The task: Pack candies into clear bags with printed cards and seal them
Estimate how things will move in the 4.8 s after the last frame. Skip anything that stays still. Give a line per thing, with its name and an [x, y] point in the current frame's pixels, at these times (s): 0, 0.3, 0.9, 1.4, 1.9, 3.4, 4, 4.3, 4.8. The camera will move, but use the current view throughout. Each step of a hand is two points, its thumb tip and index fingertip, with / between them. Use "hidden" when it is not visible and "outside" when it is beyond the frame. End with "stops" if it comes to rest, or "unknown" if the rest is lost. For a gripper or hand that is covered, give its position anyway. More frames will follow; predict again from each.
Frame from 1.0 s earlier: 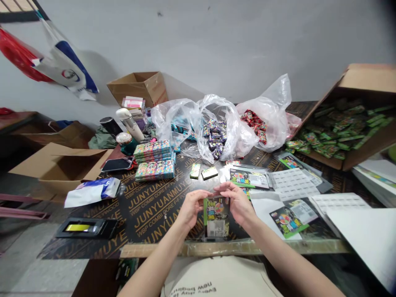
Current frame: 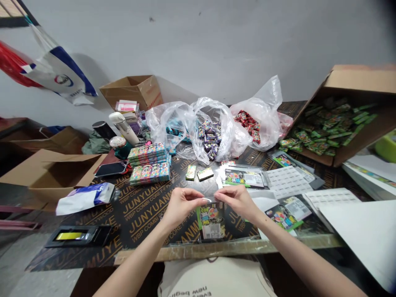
clear bag with printed card: [211, 220] [212, 219] [200, 210] [169, 199] [175, 192] [178, 228] stops
blue candy pack: hidden hidden hidden hidden hidden [196, 198] [210, 203] [208, 205] [210, 223]
left hand: [207, 202]/[206, 199] [207, 199]/[206, 199] [192, 194]/[192, 194] [157, 213]/[152, 209] [197, 205]/[194, 185] [202, 207]/[197, 191] [205, 206]/[210, 207] [212, 212]/[208, 201] [208, 209]/[205, 194]
right hand: [217, 196]/[213, 201] [216, 199]/[212, 200] [221, 213]/[221, 193] [191, 167]/[188, 165] [182, 140]/[179, 133] [207, 203]/[205, 188] [208, 216]/[208, 186] [208, 216]/[207, 186] [216, 236]/[207, 203]

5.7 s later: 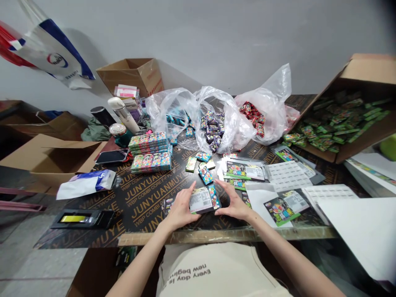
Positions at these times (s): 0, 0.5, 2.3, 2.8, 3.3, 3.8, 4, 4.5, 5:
clear bag with printed card: [192, 203] [175, 206] [186, 200] [186, 201] [185, 203] [173, 209] [173, 209] [183, 203] [183, 201]
blue candy pack: [214, 196] [210, 217] hidden hidden hidden hidden hidden hidden hidden
red candy pack: hidden hidden hidden [249, 148] [218, 162] hidden hidden hidden hidden
purple candy pack: hidden hidden hidden hidden [211, 133] [200, 178] [203, 185] [208, 196] hidden
left hand: [198, 213]/[196, 184] [206, 214]/[207, 209] [192, 209]/[192, 189] [193, 211]/[192, 189] [191, 218]/[191, 192] [200, 182]/[200, 187] [201, 186]/[203, 189] [191, 216]/[189, 185] [193, 212]/[187, 182]
right hand: [216, 214]/[216, 182] [222, 223]/[205, 195] unknown

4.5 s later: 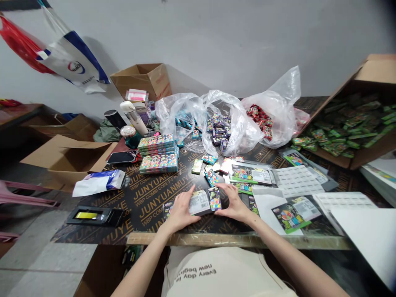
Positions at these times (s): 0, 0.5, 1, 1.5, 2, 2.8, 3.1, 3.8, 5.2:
clear bag with printed card: [191, 205] [190, 203] [186, 208] [178, 210] [192, 206] [194, 204] [190, 201] [190, 198] [184, 204]
red candy pack: hidden hidden [214, 175] [207, 203] [215, 199] [212, 199] hidden hidden hidden
green candy pack: [216, 167] [216, 167] [216, 167] [216, 167] [216, 167] [216, 167] [216, 167] [213, 168] [213, 192]
left hand: [198, 218]/[196, 187] [200, 214]/[194, 184] [205, 203]/[199, 186] [204, 192]/[199, 180] [194, 219]/[197, 188] [198, 218]/[191, 184] [197, 214]/[191, 183] [196, 210]/[192, 181] [195, 217]/[194, 188]
right hand: [217, 212]/[216, 187] [217, 197]/[216, 181] [216, 182]/[217, 162] [215, 216]/[210, 191] [219, 211]/[216, 188] [218, 199]/[218, 181] [216, 185]/[218, 172] [219, 172]/[216, 162] [215, 204]/[214, 182]

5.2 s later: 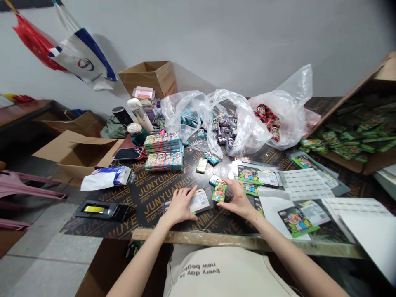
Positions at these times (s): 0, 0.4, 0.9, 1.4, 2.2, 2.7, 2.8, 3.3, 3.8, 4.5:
clear bag with printed card: [191, 203] [196, 199] [224, 208] [227, 207] [232, 208] [232, 207] [232, 208] [222, 198] stops
white label sheet: [274, 211] [274, 211] [274, 211] [274, 211] [274, 211] [277, 211] [277, 211] [256, 174] [242, 184] [245, 189]
left hand: [200, 216]/[199, 187] [200, 210]/[197, 182] [214, 185]/[220, 190] [221, 183]/[220, 184] [225, 189]/[230, 186] [226, 189]/[230, 186] [225, 188]/[229, 184] [233, 179]/[241, 188] [237, 189]/[232, 179] [234, 187]/[231, 185]
right hand: [220, 204]/[220, 182] [217, 205]/[218, 178] [231, 178]/[233, 174] [235, 183]/[232, 181] [257, 187]/[254, 176] [287, 194]/[283, 190] [287, 193]/[284, 191] [280, 196]/[275, 197] [260, 199]/[263, 175] [257, 193]/[257, 192]

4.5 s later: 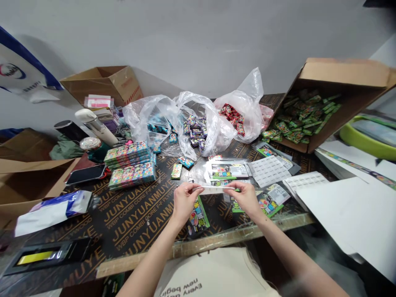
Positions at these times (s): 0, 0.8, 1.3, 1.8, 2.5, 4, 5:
clear bag with printed card: [197, 214] [197, 214] [197, 214] [197, 214] [197, 214] [184, 222] [177, 225]
white label sheet: [213, 189] [219, 209] [219, 212] [237, 203] [233, 209] [226, 213] [226, 213]
clear bag with printed card: [271, 199] [271, 199] [271, 199] [271, 199] [249, 201] [242, 207] [242, 207]
left hand: [204, 189]/[202, 188] [213, 197]/[209, 202] [213, 197]/[211, 201] [230, 191]/[226, 194] [220, 189]/[218, 189] [196, 192]/[192, 194] [184, 197]/[182, 187]
right hand: [224, 190]/[225, 189] [236, 187]/[235, 174] [229, 195]/[226, 178] [261, 181]/[265, 166] [237, 181]/[233, 171] [192, 188]/[198, 163] unknown

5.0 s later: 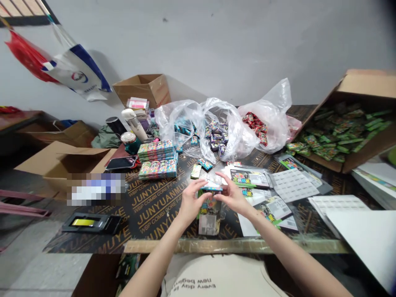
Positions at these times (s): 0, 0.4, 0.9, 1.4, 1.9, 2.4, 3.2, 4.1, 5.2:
clear bag with printed card: [210, 213] [210, 215] [207, 216] [205, 218] [194, 204] [155, 166] stops
clear bag with printed card: [249, 177] [249, 177] [249, 177] [249, 177] [249, 177] [249, 177] [244, 182] [202, 212] [199, 194]
left hand: [208, 194]/[206, 185] [210, 196]/[211, 196] [205, 197]/[205, 197] [209, 199]/[203, 198] [196, 198]/[196, 191] [171, 179]/[172, 168] [201, 200]/[204, 193] [208, 197]/[219, 195] [194, 182]/[197, 186]

